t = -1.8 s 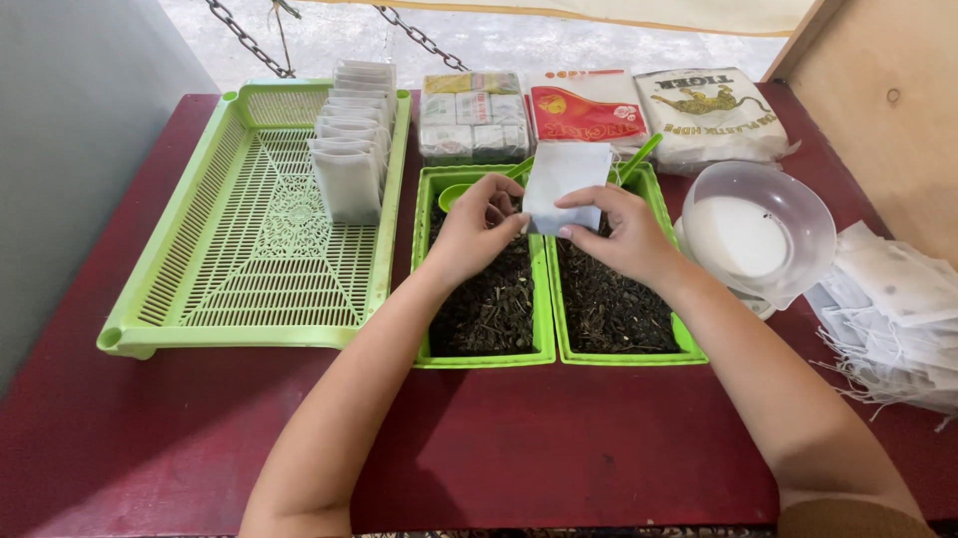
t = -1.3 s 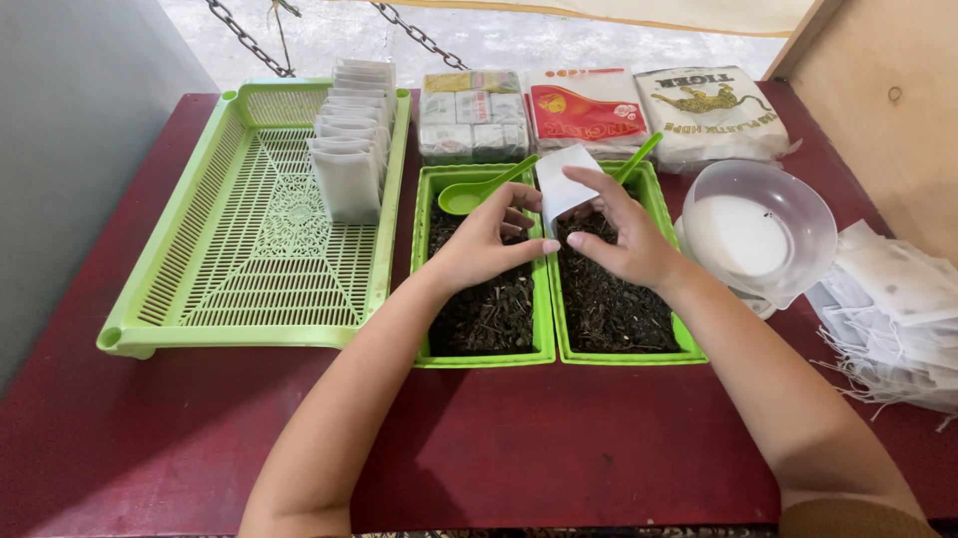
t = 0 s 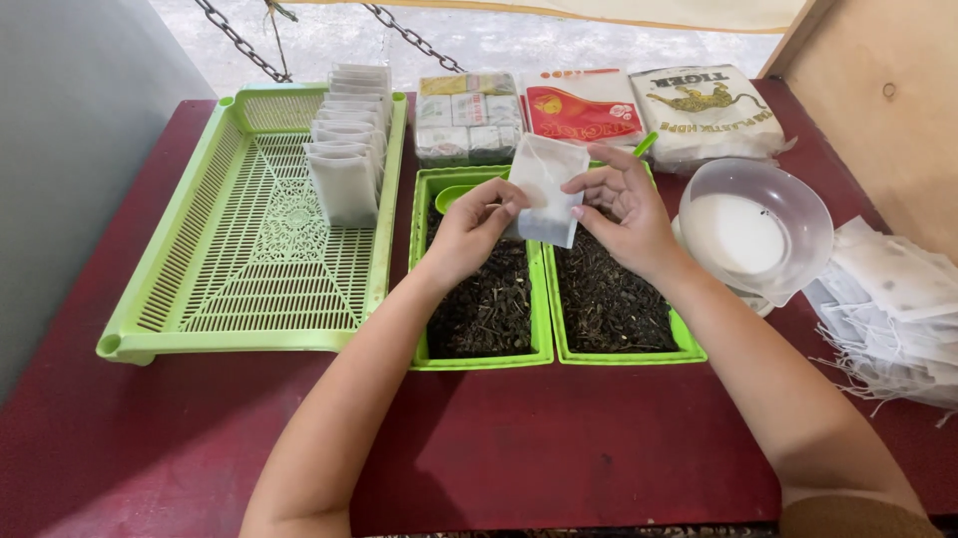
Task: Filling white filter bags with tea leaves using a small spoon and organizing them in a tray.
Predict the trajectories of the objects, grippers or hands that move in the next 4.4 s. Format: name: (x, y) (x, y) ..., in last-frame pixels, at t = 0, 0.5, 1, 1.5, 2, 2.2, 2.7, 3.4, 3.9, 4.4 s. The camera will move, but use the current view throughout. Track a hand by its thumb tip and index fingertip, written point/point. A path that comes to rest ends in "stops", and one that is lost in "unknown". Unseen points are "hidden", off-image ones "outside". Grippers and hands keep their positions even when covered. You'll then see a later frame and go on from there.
white filter bag with tea leaves: (546, 190) (538, 179) (538, 182) (542, 188) (549, 196) (544, 202) (544, 201) (543, 211) (541, 209) (546, 203)
left hand: (510, 206)/(523, 205) (522, 218)/(532, 186) (526, 227)/(533, 187) (532, 239)/(539, 192) (537, 237)/(541, 193) (532, 228)/(537, 188) (531, 231)/(529, 174) (533, 232)/(536, 198) stops
right hand: (572, 212)/(594, 144) (569, 214)/(601, 134) (558, 232)/(550, 206) (560, 232)/(547, 207) (558, 238)/(549, 206) (558, 233)/(549, 208) (558, 238)/(549, 214) (557, 234)/(547, 210) stops

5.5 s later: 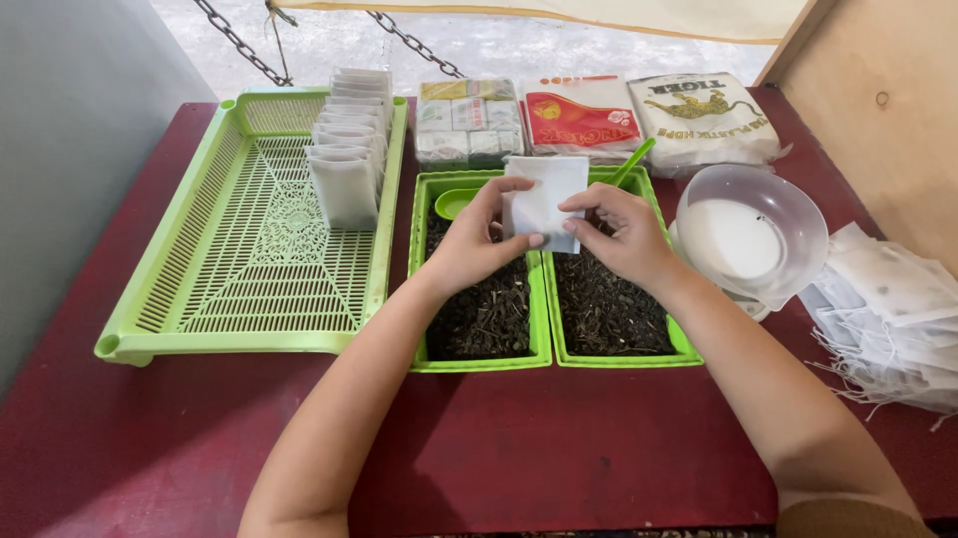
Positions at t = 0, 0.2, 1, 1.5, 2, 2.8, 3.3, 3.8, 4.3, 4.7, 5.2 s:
white filter bag with tea leaves: (543, 203) (543, 214) (545, 205) (542, 216) (539, 217) (543, 211) (547, 214) (547, 215) (695, 165) (801, 166) (775, 200)
left hand: (538, 241)/(531, 186) (537, 247)/(536, 182) (530, 232)/(527, 180) (532, 234)/(531, 180) (532, 237)/(535, 185) (530, 235)/(532, 184) (534, 240)/(534, 187) (531, 242)/(540, 209) (654, 201)/(690, 160) (750, 193)/(784, 165) (717, 207)/(755, 195)
right hand: (564, 220)/(559, 204) (563, 225)/(554, 203) (563, 223)/(555, 206) (558, 237)/(545, 214) (561, 234)/(547, 210) (558, 240)/(547, 211) (558, 245)/(545, 219) (554, 245)/(544, 225) (711, 203)/(693, 171) (821, 175)/(836, 96) (792, 204)/(776, 171)

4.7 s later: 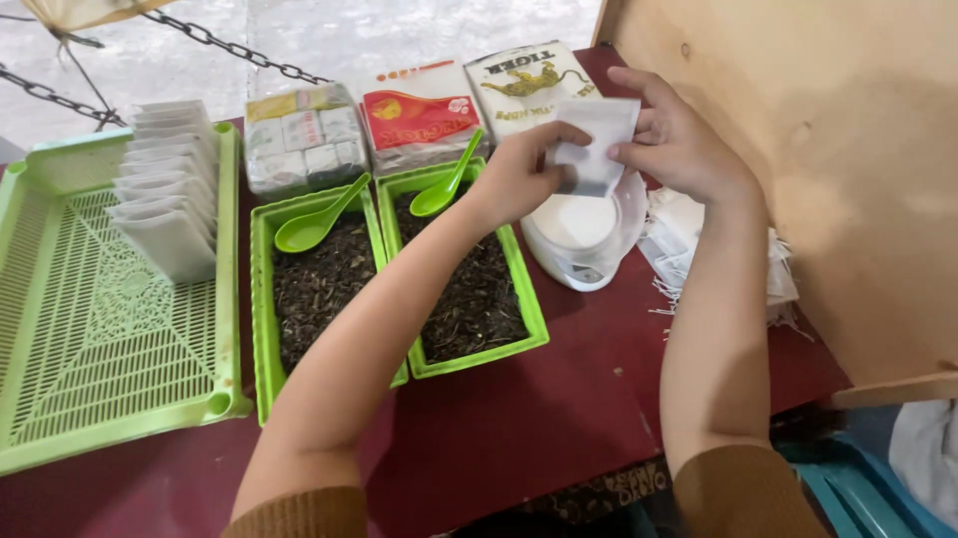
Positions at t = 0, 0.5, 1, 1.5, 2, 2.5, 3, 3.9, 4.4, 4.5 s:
white filter bag with tea leaves: (594, 146) (594, 174) (590, 175) (588, 174) (588, 174) (589, 171) (534, 159) (257, 261) (215, 270) (199, 269)
left hand: (563, 176)/(585, 145) (550, 188)/(581, 170) (562, 162)/(567, 138) (563, 164)/(559, 135) (582, 160)/(572, 134) (579, 160)/(565, 134) (511, 155)/(507, 142) (241, 248)/(234, 238) (183, 263)/(195, 251) (171, 266)/(190, 236)
right hand: (612, 152)/(610, 76) (607, 176)/(592, 146) (639, 130)/(640, 97) (662, 127)/(666, 93) (637, 137)/(656, 100) (611, 147)/(615, 146) (563, 150)/(558, 134) (289, 216)/(277, 218) (261, 243)/(265, 238) (245, 249)/(252, 239)

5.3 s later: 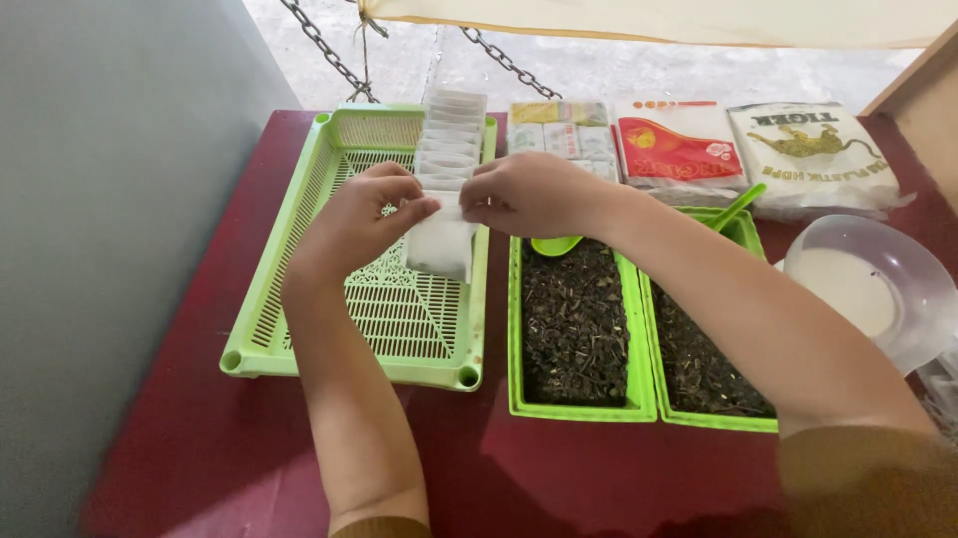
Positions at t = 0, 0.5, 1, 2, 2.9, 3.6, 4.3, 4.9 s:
left hand: (432, 212)/(420, 216) (411, 223)/(416, 218) (411, 242)/(418, 224) (407, 214)/(410, 210) (403, 214)/(407, 209) (402, 212)/(408, 187) (778, 343)/(790, 312) outside
right hand: (468, 215)/(472, 212) (456, 224)/(458, 215) (453, 224)/(456, 216) (453, 216)/(454, 207) (453, 217)/(454, 209) (508, 200)/(505, 182) outside outside

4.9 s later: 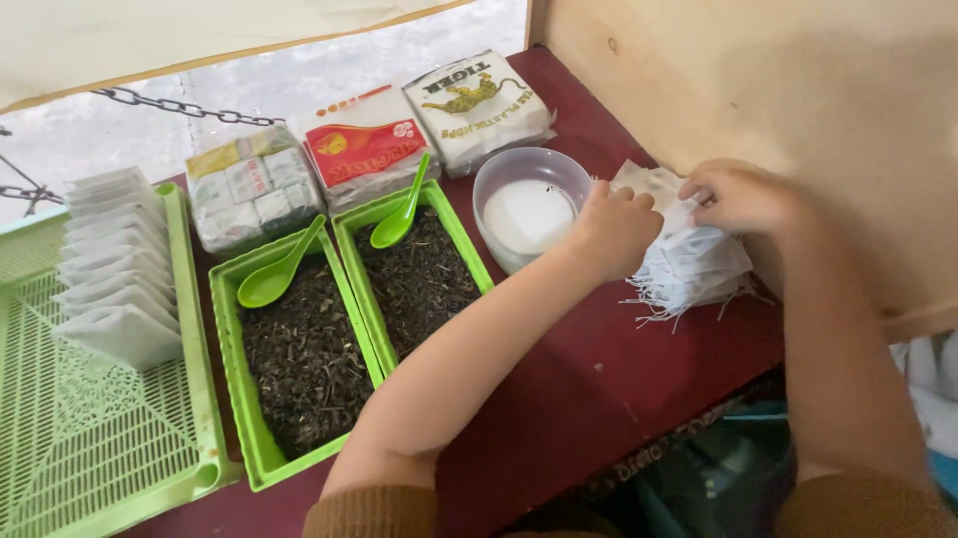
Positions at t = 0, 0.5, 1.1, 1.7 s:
flat white filter bag: (674, 209) (664, 196) (645, 195) (387, 236)
left hand: (633, 240)/(644, 233) (642, 240)/(662, 237) (613, 204)/(628, 182) (375, 224)/(373, 223)
right hand: (695, 219)/(683, 200) (697, 207)/(688, 190) (650, 163)/(636, 173) (419, 199)/(417, 199)

